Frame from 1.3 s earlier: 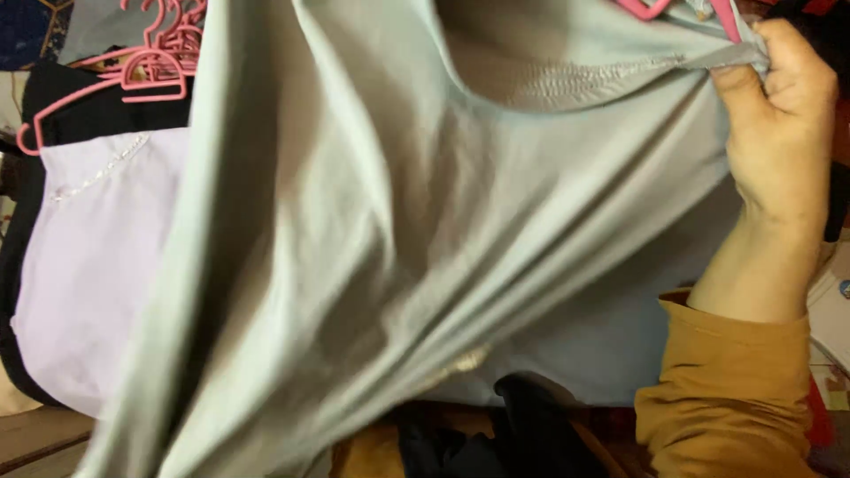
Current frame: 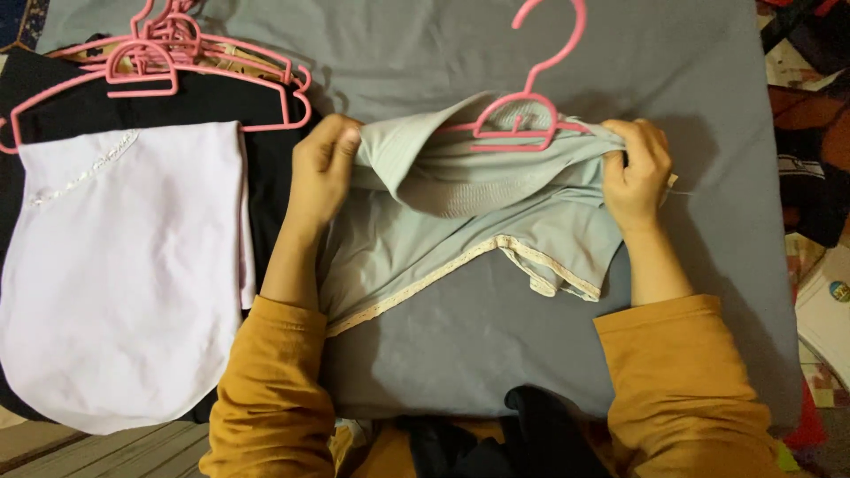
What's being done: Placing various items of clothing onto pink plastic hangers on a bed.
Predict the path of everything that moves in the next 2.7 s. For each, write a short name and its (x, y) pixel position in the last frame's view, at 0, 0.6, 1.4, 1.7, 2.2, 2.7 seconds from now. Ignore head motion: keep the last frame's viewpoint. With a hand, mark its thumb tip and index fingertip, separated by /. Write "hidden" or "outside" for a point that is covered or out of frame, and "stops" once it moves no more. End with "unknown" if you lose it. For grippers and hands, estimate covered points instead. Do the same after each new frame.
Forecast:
pale green garment with lace trim: (458, 219) (519, 163) (465, 233) stops
pink plastic hanger: (515, 117) (509, 120) (501, 125) (498, 119) (502, 128) (532, 146)
left hand: (354, 129)/(360, 134) (395, 355)/(411, 355) (348, 138)/(349, 128) (334, 132)/(349, 131) (336, 136)/(337, 136) (340, 136)/(341, 136)
right hand: (608, 141)/(606, 126) (700, 101)/(700, 92) (592, 147)/(588, 133) (574, 154)/(579, 131) (590, 144)/(593, 143) (559, 155)/(571, 150)

